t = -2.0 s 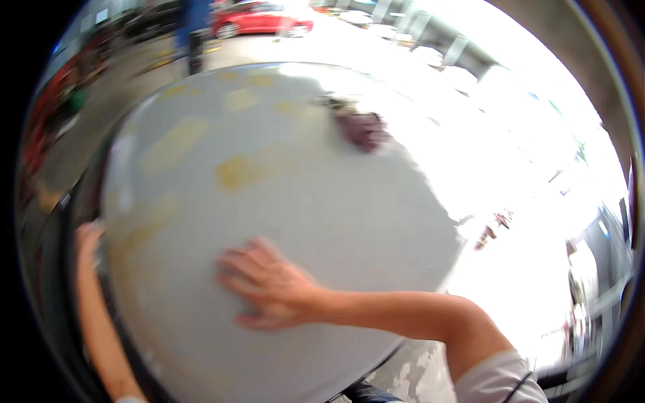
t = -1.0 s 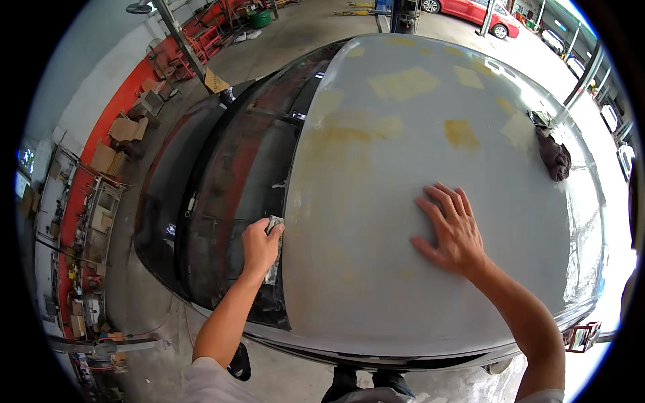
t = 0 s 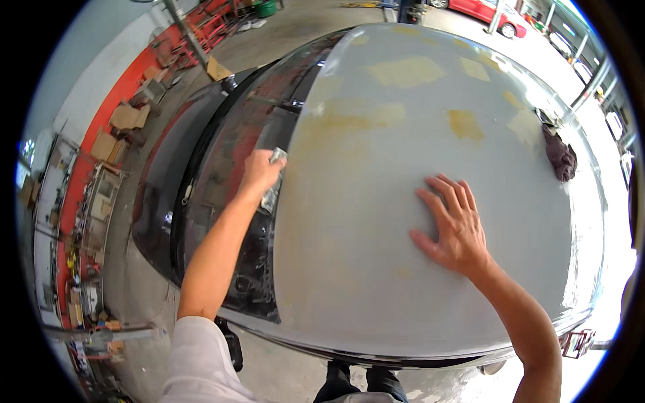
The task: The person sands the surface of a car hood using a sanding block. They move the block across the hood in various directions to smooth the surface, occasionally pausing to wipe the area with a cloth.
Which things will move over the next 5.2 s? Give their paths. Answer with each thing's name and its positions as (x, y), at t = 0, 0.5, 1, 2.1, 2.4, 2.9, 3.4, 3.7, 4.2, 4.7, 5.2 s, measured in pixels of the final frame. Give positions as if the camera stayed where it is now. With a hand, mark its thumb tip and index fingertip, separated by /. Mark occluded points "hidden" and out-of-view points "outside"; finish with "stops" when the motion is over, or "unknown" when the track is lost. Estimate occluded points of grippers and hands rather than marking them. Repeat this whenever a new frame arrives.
dark gray sandpaper pad: (273, 179) (272, 295) (277, 325) (293, 230) (287, 225) (284, 239) (288, 273) (287, 252) (289, 185) (323, 103) (311, 163)
left hand: (282, 161)/(275, 163) (276, 272)/(264, 283) (284, 306)/(282, 307) (286, 306)/(280, 310) (284, 308)/(277, 311) (282, 309)/(276, 312) (278, 309)/(272, 313) (279, 308)/(274, 313) (278, 312)/(274, 315) (282, 318)/(279, 322) (285, 314)/(280, 317)
right hand: (418, 230)/(425, 193) (419, 221)/(424, 187) (428, 207)/(432, 178) (302, 246)/(287, 250) (301, 239)/(287, 249) (301, 266)/(291, 265) (309, 308)/(295, 306) (307, 277)/(287, 277) (299, 207)/(289, 211) (325, 114)/(313, 117) (317, 187)/(299, 180)

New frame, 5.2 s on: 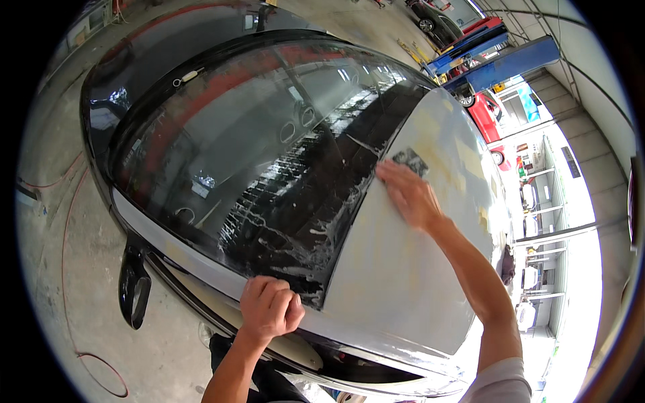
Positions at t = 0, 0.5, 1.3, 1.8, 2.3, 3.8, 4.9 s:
dark gray sandpaper pad: (405, 169) (377, 229) (373, 272) (390, 189) (417, 178) (468, 188) (455, 184)
left hand: (294, 295)/(290, 296) (290, 287)/(285, 289) (287, 282)/(282, 283) (277, 289)/(274, 290) (269, 293)/(263, 295) (398, 255)/(405, 216) (403, 197)/(382, 152)
right hand: (392, 189)/(379, 172) (350, 274)/(335, 252) (352, 307)/(373, 260) (362, 223)/(377, 178) (387, 204)/(405, 168) (449, 183)/(466, 174) (433, 194)/(452, 172)

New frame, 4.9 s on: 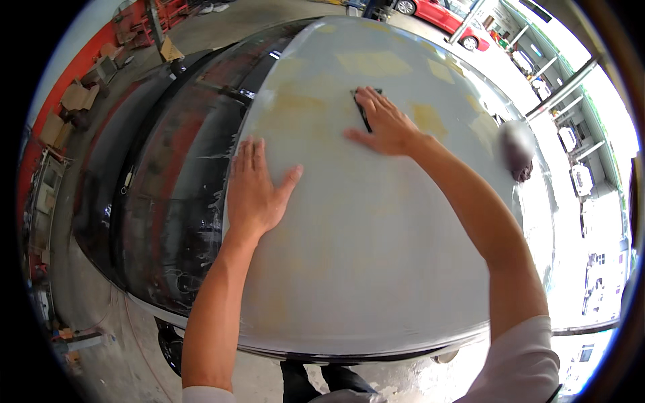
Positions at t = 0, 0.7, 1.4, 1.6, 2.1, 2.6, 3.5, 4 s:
dark gray sandpaper pad: (368, 107) (341, 133) (348, 133) (358, 160) (341, 89) (319, 142) (299, 116) (289, 104)
right hand: (342, 137)/(361, 94) (320, 177)/(326, 120) (320, 157)/(340, 114) (412, 215)/(425, 167) (448, 233)/(463, 198) stops

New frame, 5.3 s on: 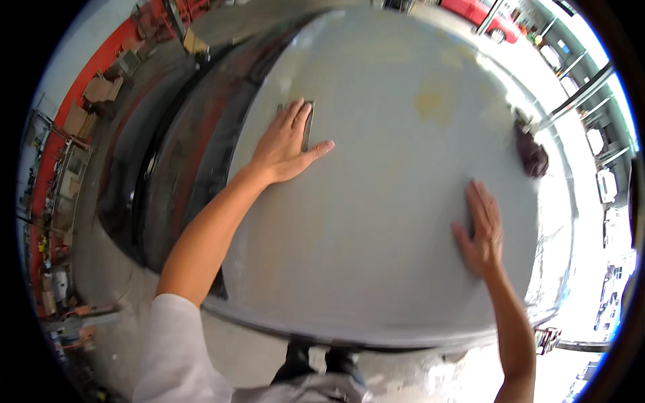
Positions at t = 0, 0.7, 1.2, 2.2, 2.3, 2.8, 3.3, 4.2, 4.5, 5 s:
dark gray sandpaper pad: (296, 124) (288, 94) (279, 93) (263, 91) (286, 131) (308, 112) (323, 138) (285, 82) (278, 101) (339, 210)
left hand: (325, 145)/(298, 104) (326, 115)/(296, 81) unknown

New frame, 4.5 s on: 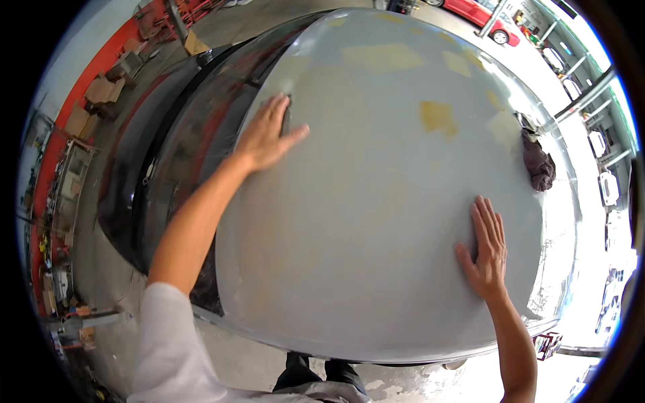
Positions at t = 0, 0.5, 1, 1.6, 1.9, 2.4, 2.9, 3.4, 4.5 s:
dark gray sandpaper pad: (275, 114) (336, 230) (380, 236) (367, 222) (359, 210) (294, 184) (250, 222) (235, 259) (250, 302)
left hand: (305, 130)/(280, 97) (356, 257)/(355, 195) (414, 265)/(397, 210) (272, 297)/(240, 258) (271, 295)/(233, 259) (268, 295)/(237, 261) (206, 296)/(204, 290) (209, 296)/(206, 298) (209, 295)/(205, 299)
right hand: (459, 246)/(475, 205) (455, 241)/(474, 202) (454, 227)/(471, 194) (331, 228)/(368, 189) (325, 227)/(350, 189) (284, 209)/(282, 167) (258, 268)/(242, 213) (248, 297)/(228, 252) (269, 334)/(250, 301)

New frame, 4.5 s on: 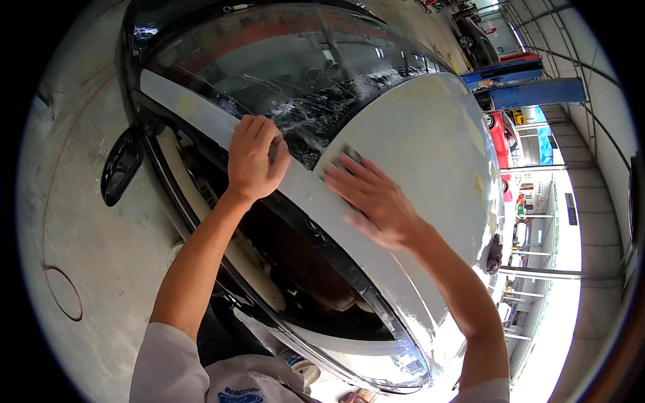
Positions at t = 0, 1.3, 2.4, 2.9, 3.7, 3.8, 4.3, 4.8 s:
dark gray sandpaper pad: (351, 179) (402, 118) (430, 100) (432, 104) (433, 105) (439, 99) (425, 93) (418, 87)
left hand: (278, 139)/(274, 138) (282, 154)/(276, 153) (259, 176)/(251, 172) (253, 171)/(243, 170) (260, 158)/(250, 164) (259, 163)/(249, 167) (247, 171)/(237, 170) (247, 169)/(236, 169)
right hand: (344, 221)/(332, 180) (381, 138)/(393, 109) (411, 101)/(426, 91) (413, 105)/(428, 95) (412, 102)/(433, 97) (418, 95)/(438, 96) (404, 91)/(428, 88) (400, 87)/(417, 79)

